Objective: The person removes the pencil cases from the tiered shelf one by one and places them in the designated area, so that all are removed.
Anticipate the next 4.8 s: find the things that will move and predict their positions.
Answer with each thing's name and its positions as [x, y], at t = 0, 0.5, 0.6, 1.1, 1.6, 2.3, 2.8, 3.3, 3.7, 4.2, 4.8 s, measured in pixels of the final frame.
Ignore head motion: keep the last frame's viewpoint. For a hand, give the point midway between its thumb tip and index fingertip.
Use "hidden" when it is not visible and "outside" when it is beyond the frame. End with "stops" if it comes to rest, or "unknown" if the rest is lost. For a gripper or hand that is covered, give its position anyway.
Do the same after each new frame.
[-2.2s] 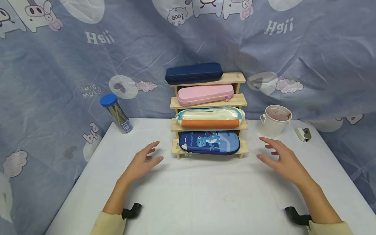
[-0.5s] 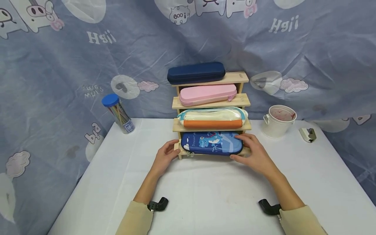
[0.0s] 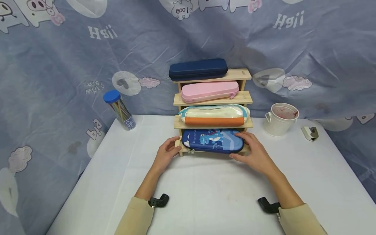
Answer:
blue cartoon dinosaur pencil case: [213, 140] [212, 142] [213, 142] [223, 144] [235, 148] [254, 151] [271, 152] [282, 152] [290, 153] stops
right hand: [237, 144] [235, 146] [237, 147] [248, 151] [261, 154] [281, 158] [300, 159] [313, 160] [321, 161] [319, 161] [316, 161]

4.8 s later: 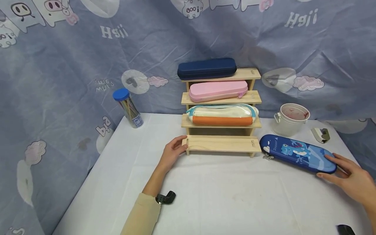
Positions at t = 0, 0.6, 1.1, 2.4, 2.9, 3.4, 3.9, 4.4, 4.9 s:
right hand: [327, 164] [328, 163] [333, 156] [285, 131] [272, 125] [259, 118] [253, 117] [253, 117] [259, 119]

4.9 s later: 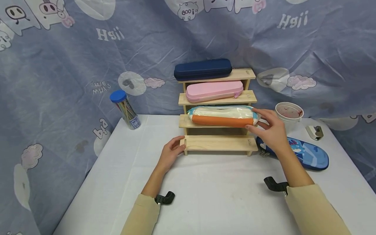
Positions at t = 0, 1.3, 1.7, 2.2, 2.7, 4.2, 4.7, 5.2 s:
orange and cream pencil pouch: [223, 117] [243, 135] [250, 144] [264, 153] [277, 159] [300, 175] stops
right hand: [255, 118] [277, 140] [285, 150] [301, 159] [316, 167] [339, 186] [339, 182] [342, 174]

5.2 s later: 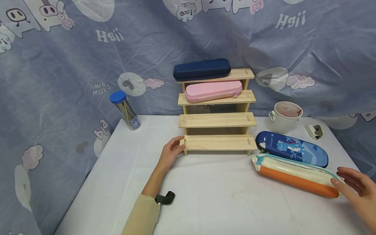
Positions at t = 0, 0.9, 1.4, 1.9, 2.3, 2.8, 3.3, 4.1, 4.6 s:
right hand: [341, 173] [312, 149] [300, 139] [282, 132] [270, 123] [259, 120] [255, 119] [250, 119] [249, 119]

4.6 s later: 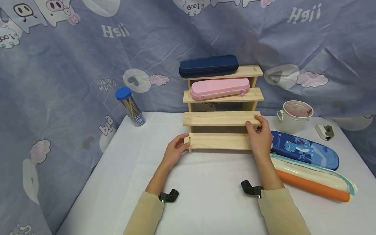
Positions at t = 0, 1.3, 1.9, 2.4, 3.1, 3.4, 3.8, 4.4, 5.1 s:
pink pencil case: [220, 89] [220, 89] [220, 89] [220, 89] [220, 89] [218, 90] [215, 91] [209, 93] [198, 100]
left hand: [193, 139] [187, 105] [196, 93] [204, 88] [206, 93] [204, 95] [201, 97] [192, 99] [180, 106]

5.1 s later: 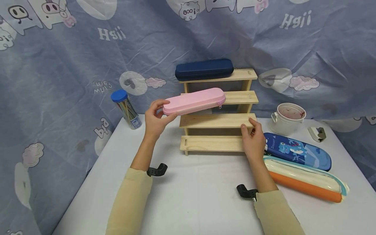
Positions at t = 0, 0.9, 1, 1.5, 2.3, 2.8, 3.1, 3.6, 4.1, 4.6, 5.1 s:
pink pencil case: [194, 102] [180, 112] [179, 114] [169, 122] [149, 128] [144, 133] [142, 135] stops
left hand: [177, 108] [162, 120] [161, 121] [151, 129] [135, 138] [131, 143] [131, 144] [130, 145] [131, 143] [132, 131] [139, 119]

